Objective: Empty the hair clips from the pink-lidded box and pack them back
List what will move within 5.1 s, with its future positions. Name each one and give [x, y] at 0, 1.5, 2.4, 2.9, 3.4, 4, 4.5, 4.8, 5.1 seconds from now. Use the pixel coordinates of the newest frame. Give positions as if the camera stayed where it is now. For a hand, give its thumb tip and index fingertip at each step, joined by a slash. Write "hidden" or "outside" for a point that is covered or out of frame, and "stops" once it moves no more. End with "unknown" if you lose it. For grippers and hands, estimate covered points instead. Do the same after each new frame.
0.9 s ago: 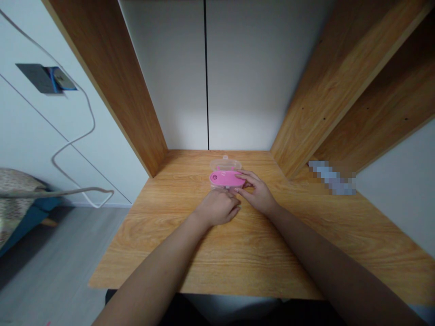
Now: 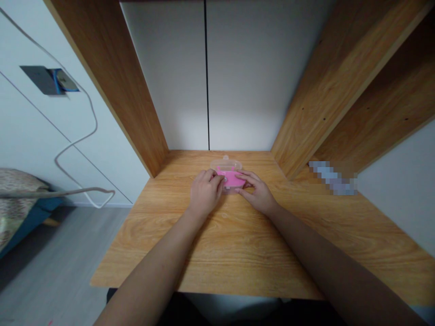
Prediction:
small pale hair clip: hidden hidden hidden [230, 201] [224, 182] [222, 182] [228, 179] stops
left hand: [225, 181]/[224, 180] [223, 207]/[226, 207] [222, 215]/[225, 215] [228, 205]/[229, 204] [224, 184]/[221, 184] [223, 182]/[222, 185] [227, 182]/[218, 165] [231, 187]/[218, 165] [231, 187]/[215, 166]

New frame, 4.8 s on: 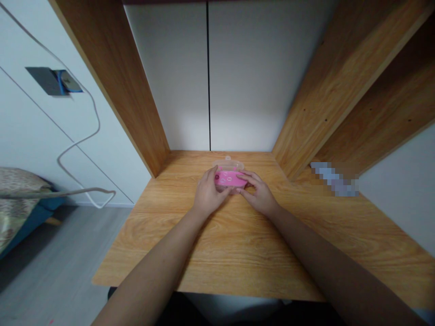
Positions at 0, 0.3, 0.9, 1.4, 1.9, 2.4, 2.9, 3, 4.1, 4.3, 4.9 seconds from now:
left hand: [233, 187]/[219, 166] [233, 187]/[217, 166] [234, 188]/[220, 172] [235, 188]/[216, 169] [236, 189]/[214, 167] [235, 189]/[211, 166] [236, 189]/[210, 164] [236, 189]/[210, 164] [236, 189]/[212, 165] [236, 190]/[214, 166] [237, 191]/[216, 168]
right hand: [239, 189]/[236, 176] [238, 189]/[236, 175] [238, 189]/[239, 171] [237, 190]/[242, 167] [237, 190]/[251, 163] [236, 191]/[249, 163] [237, 190]/[251, 162] [237, 190]/[251, 162] [240, 189]/[245, 174] [239, 189]/[245, 175] [240, 188]/[242, 176]

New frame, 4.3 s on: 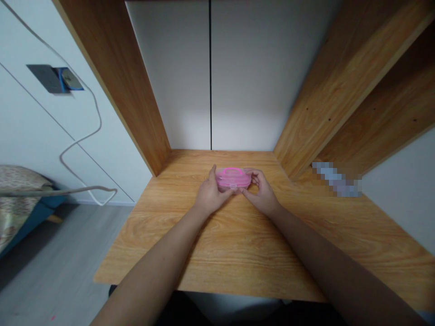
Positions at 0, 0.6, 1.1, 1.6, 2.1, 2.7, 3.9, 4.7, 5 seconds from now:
left hand: [237, 189]/[215, 165] [239, 191]/[217, 167] [238, 189]/[217, 167] [235, 188]/[218, 165] [235, 189]/[227, 169] stops
right hand: [241, 189]/[247, 174] [241, 188]/[243, 175] [242, 188]/[242, 176] [240, 188]/[238, 175] stops

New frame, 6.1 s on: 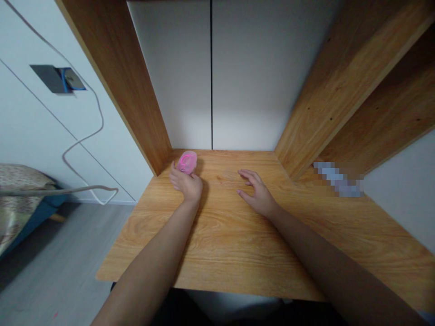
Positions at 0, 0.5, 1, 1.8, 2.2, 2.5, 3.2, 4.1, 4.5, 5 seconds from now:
clear plastic box with pink lid: [188, 164] [167, 165] [171, 168] [171, 168] [171, 168] [171, 168] [171, 168] [170, 165] [174, 164] [212, 166]
left hand: [190, 176]/[174, 164] [174, 174]/[150, 165] [216, 178]/[213, 159] [234, 199]/[242, 192] [232, 194]/[240, 183] [229, 190]/[235, 182] [221, 182]/[225, 178] [179, 173]/[163, 161] [180, 175]/[168, 162] [210, 176]/[209, 163]
right hand: [239, 190]/[238, 172] [239, 190]/[237, 173] [239, 190]/[236, 174] [241, 190]/[239, 177] [240, 190]/[238, 181] [244, 187]/[238, 178] [250, 179]/[255, 166] [247, 183]/[246, 172] stops

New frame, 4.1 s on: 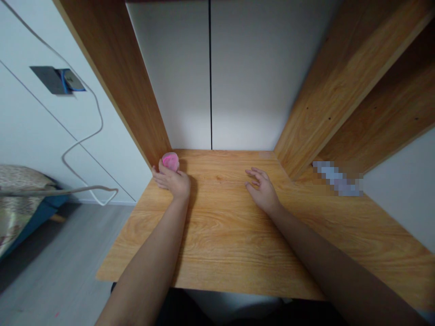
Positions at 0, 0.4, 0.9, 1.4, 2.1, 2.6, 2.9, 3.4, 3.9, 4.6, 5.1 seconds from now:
clear plastic box with pink lid: [170, 165] [173, 164] [212, 166] [232, 180] [232, 179] [232, 177] [231, 175] [232, 177] [231, 177] [234, 180] [234, 181]
left hand: [178, 173]/[162, 161] [179, 175]/[168, 162] [210, 176]/[208, 163] [228, 187]/[229, 176] [228, 190]/[229, 170] [231, 191]/[228, 166] [230, 190]/[234, 171] [232, 192]/[234, 171] [235, 192]/[232, 172] [235, 194]/[234, 175] [236, 193]/[234, 175]
right hand: [246, 182]/[245, 172] [246, 183]/[244, 172] [246, 183]/[244, 173] [246, 184]/[243, 172] [245, 184]/[243, 173] [242, 183]/[243, 181] [241, 184]/[240, 180] [241, 184]/[241, 183] [239, 185]/[239, 179] [239, 187]/[242, 187] [239, 187]/[242, 189]

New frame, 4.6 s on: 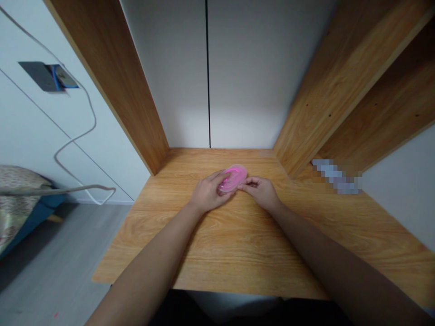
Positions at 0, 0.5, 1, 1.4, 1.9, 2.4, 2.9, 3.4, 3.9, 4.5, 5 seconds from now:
left hand: [233, 193]/[232, 174] [234, 193]/[233, 174] [234, 191]/[231, 172] [234, 189]/[229, 171] [235, 190]/[231, 172] [234, 190]/[231, 172] [233, 189]/[231, 172] [234, 189]/[233, 173] [231, 189]/[230, 172] [213, 170]/[209, 161] [216, 172]/[212, 161]
right hand: [238, 186]/[240, 186] [238, 186]/[241, 188] [236, 185]/[239, 185] [236, 184]/[242, 172] [235, 185]/[243, 181] [235, 184]/[245, 184] [235, 183]/[245, 181] [239, 185]/[246, 169] [230, 196]/[244, 165] [231, 194]/[247, 165] [231, 195]/[239, 169]

